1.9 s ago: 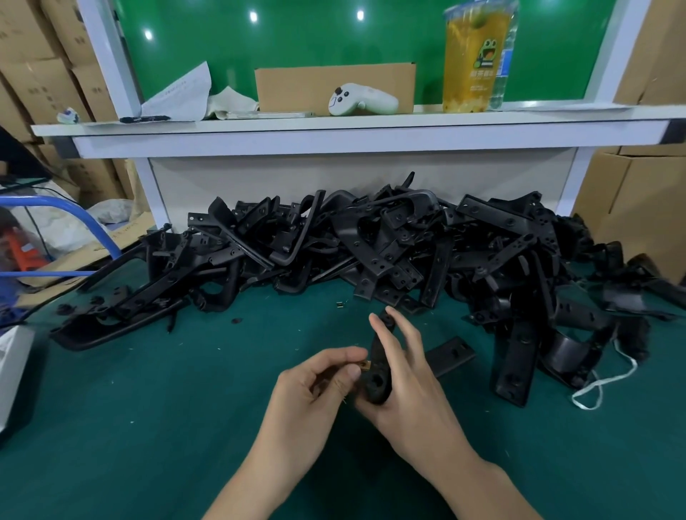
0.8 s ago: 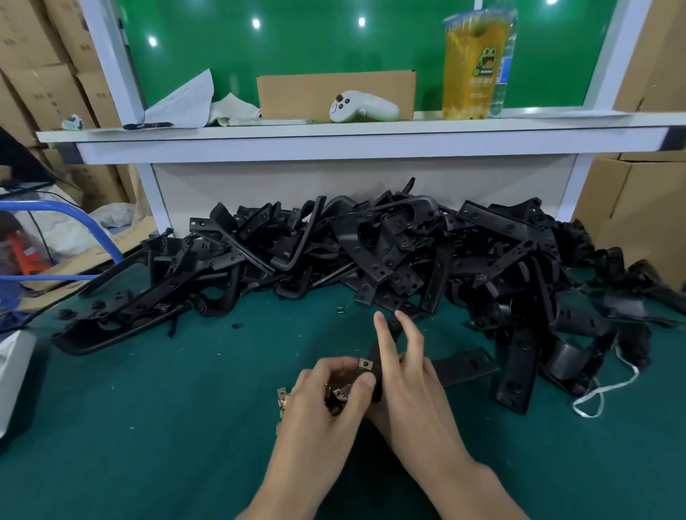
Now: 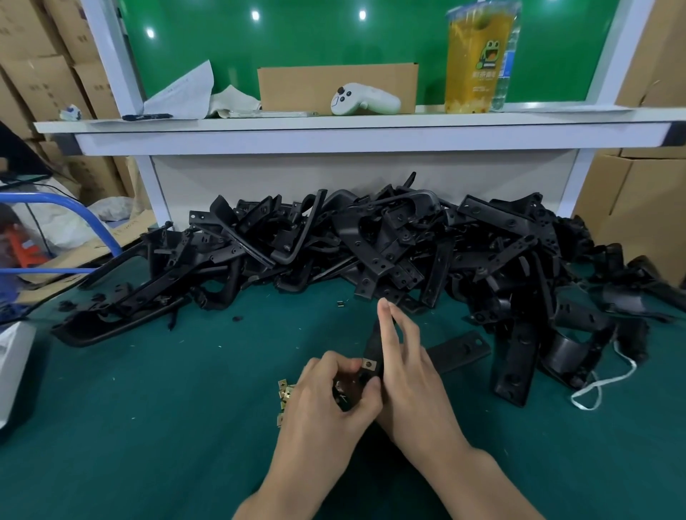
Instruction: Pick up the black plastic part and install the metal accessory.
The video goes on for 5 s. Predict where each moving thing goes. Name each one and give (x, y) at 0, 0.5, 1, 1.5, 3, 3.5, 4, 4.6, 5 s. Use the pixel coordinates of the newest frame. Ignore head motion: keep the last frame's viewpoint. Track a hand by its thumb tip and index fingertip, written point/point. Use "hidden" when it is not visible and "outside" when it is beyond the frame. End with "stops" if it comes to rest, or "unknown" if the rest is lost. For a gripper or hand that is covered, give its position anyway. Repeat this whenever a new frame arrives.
black plastic bracket: (375, 354) (394, 356) (391, 358) (380, 369) (383, 366) stops
small brass clip nut: (369, 365) (392, 351) (388, 353) (376, 364) (380, 361) stops
left hand: (378, 388)/(365, 377) (345, 393)/(340, 370) (314, 351)/(330, 342) (322, 349)/(329, 353) (312, 339)/(322, 340) (308, 341)/(321, 326) (315, 342)/(320, 323) (312, 341)/(331, 331) (313, 340)/(333, 333)
right hand: (369, 384)/(392, 304) (364, 367)/(406, 296) (362, 373)/(400, 299) (354, 384)/(374, 314) (355, 384)/(375, 312) (355, 383)/(379, 311) (355, 380)/(390, 307) stops

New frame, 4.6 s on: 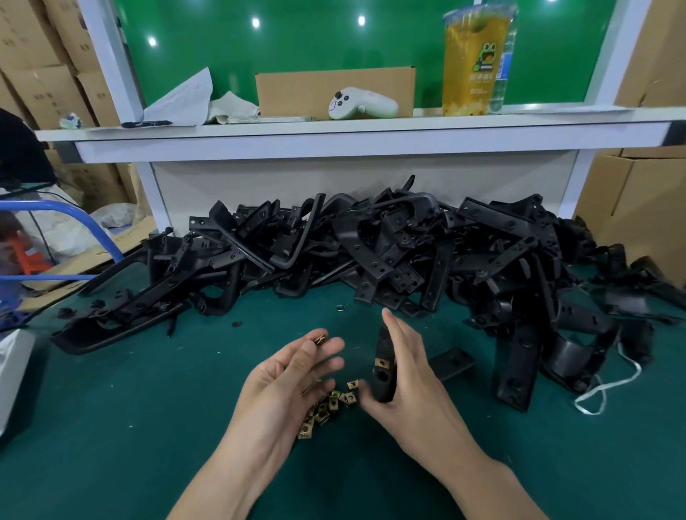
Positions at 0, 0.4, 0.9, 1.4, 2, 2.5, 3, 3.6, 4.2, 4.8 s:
black plastic bracket: (385, 369) (384, 370) (385, 369) (385, 369) (384, 370) (380, 371) (379, 373) (362, 377) (360, 379) (359, 382)
small brass clip nut: (382, 363) (381, 364) (381, 364) (382, 364) (381, 363) (377, 367) (375, 370) (356, 385) (355, 388) (355, 392)
small brass clip nut: (319, 340) (320, 342) (323, 343) (326, 345) (320, 346) (317, 337) (330, 344) (337, 350) (342, 355) (343, 359)
left hand: (310, 347)/(329, 336) (310, 345)/(331, 338) (316, 350)/(329, 337) (321, 357)/(329, 338) (318, 355)/(332, 334) (312, 343)/(328, 339) (323, 356)/(335, 342) (331, 360)/(341, 344) (337, 358)/(341, 344) (337, 368)/(341, 352)
right hand: (354, 385)/(387, 307) (355, 385)/(390, 309) (354, 385)/(388, 308) (355, 386)/(387, 307) (355, 386)/(387, 308) (351, 390)/(382, 307) (350, 392)/(380, 310) (334, 418)/(360, 316) (332, 419)/(360, 318) (331, 420)/(356, 321)

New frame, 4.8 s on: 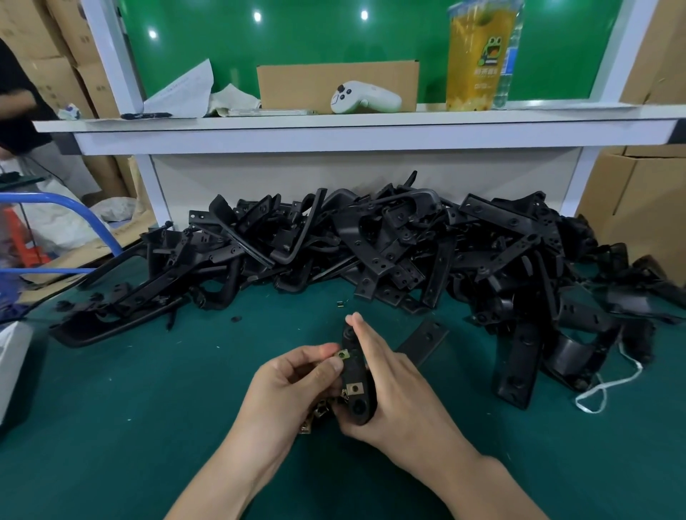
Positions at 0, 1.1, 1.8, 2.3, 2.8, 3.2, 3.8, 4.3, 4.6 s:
black plastic bracket: (359, 377) (345, 363) (349, 363) (373, 350) (371, 358) (371, 349) (353, 316) (353, 308) (354, 318)
small brass clip nut: (355, 388) (338, 385) (340, 383) (357, 355) (351, 355) (349, 342) (343, 362) (344, 360) (340, 354)
small brass clip nut: (343, 355) (334, 351) (350, 349) (383, 335) (385, 347) (388, 339) (381, 356) (384, 355) (383, 351)
left hand: (338, 363)/(341, 347) (358, 364)/(353, 383) (364, 367)/(356, 383) (366, 378)/(359, 351) (356, 375)/(358, 351) (350, 366)/(349, 337) (327, 374)/(333, 355) (320, 374)/(330, 351) (335, 360)/(329, 332)
right hand: (330, 416)/(357, 317) (337, 418)/(354, 312) (325, 419)/(366, 312) (364, 370)/(386, 311) (363, 367)/(374, 341) (361, 359)/(377, 330) (377, 362)/(389, 367) (390, 349)/(395, 355) (387, 351)/(389, 334)

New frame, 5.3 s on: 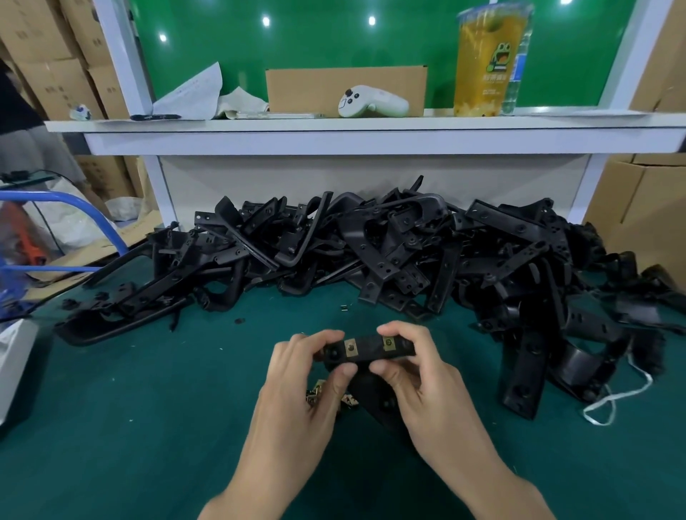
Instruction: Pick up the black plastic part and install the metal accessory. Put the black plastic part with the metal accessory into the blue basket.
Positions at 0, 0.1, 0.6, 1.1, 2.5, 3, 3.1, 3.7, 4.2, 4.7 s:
black plastic bracket: (361, 246) (361, 246) (361, 246) (361, 246) (361, 246) (361, 246) (361, 246) (361, 246) (361, 239) (411, 359)
left hand: (354, 370)/(347, 336) (358, 374)/(351, 342) (342, 371)/(348, 352) (343, 357)/(350, 352) outside (370, 422)/(323, 367) (369, 407)/(338, 359) (366, 376)/(366, 374) (368, 408)/(368, 398) (350, 384)/(355, 380)
right hand: (374, 362)/(376, 333) (376, 362)/(374, 339) (377, 371)/(368, 348) (381, 348)/(369, 338) outside (404, 388)/(426, 345) (387, 376)/(408, 335) (378, 274)/(403, 259) (407, 265)/(409, 254) (482, 335)/(459, 333)

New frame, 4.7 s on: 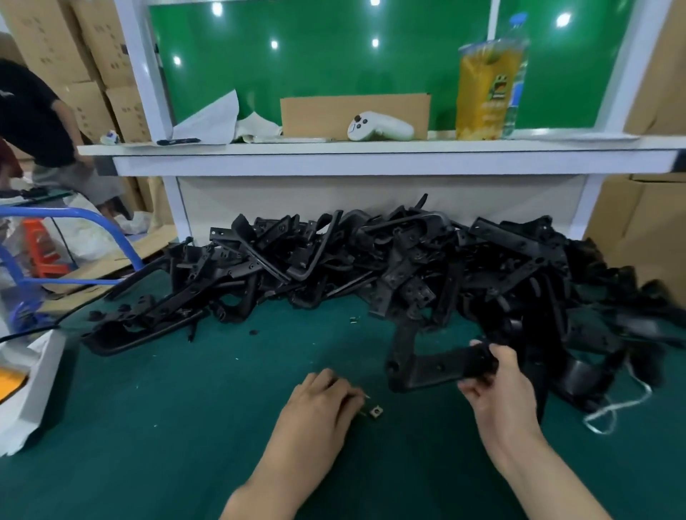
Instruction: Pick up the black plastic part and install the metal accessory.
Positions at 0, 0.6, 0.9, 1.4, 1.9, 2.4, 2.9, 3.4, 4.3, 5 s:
black plastic bracket: (420, 370) (404, 405) (389, 398) (403, 406) stops
small brass clip nut: hidden hidden (333, 358) (333, 355) (333, 352) (327, 351) (329, 351) (324, 353) (391, 387) (392, 383)
left hand: (363, 392)/(368, 388) (335, 360)/(348, 359) (321, 355)/(337, 348) (331, 368)/(342, 368) (326, 354)/(335, 353) (319, 352)/(334, 349) (326, 363)/(329, 344) (319, 361)/(330, 345) (383, 387)/(397, 382) (381, 385)/(393, 379)
right hand: (488, 346)/(466, 344) (464, 357)/(473, 331) (394, 371)/(413, 327) (401, 371)/(402, 341) (408, 366)/(409, 338) (409, 365)/(408, 335) (411, 365)/(411, 338) (409, 366)/(409, 337) (415, 372)/(400, 343) (411, 374)/(389, 350)

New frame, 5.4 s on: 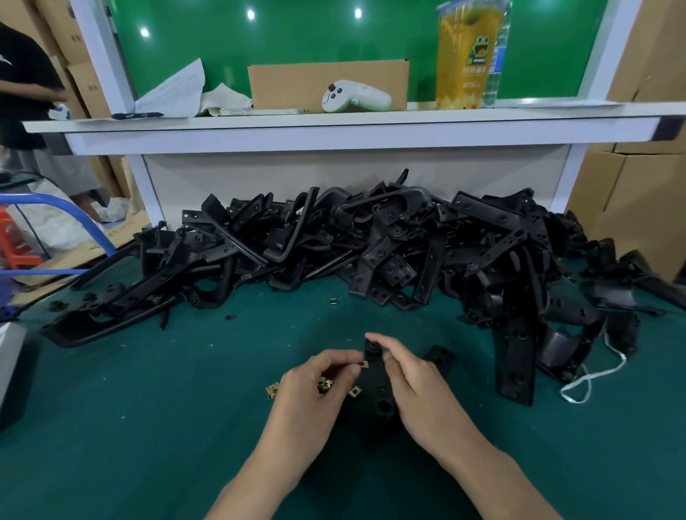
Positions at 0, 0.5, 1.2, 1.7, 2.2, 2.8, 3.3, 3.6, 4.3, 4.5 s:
black plastic bracket: (381, 386) (382, 386) (382, 392) (372, 371) (355, 365) (350, 367) (352, 368) (356, 361) (375, 360) (376, 359)
small brass clip nut: (364, 365) (366, 365) (367, 371) (365, 349) (357, 344) (356, 348) (361, 355) (363, 348) (382, 340) (384, 341)
left hand: (355, 367)/(365, 360) (357, 368)/(366, 362) (358, 376)/(367, 369) (361, 360)/(368, 355) (363, 380)/(356, 339) (360, 376)/(355, 357) (361, 378)/(360, 358) (358, 364)/(357, 339) (333, 383)/(331, 380) (329, 374)/(321, 378)
right hand: (384, 353)/(361, 334) (385, 353)/(360, 335) (381, 358)/(356, 342) (383, 352)/(378, 307) (365, 368)/(371, 314) (372, 362)/(367, 332) (376, 362)/(363, 327) (377, 358)/(370, 323) (392, 345)/(398, 302) (393, 347)/(403, 300)

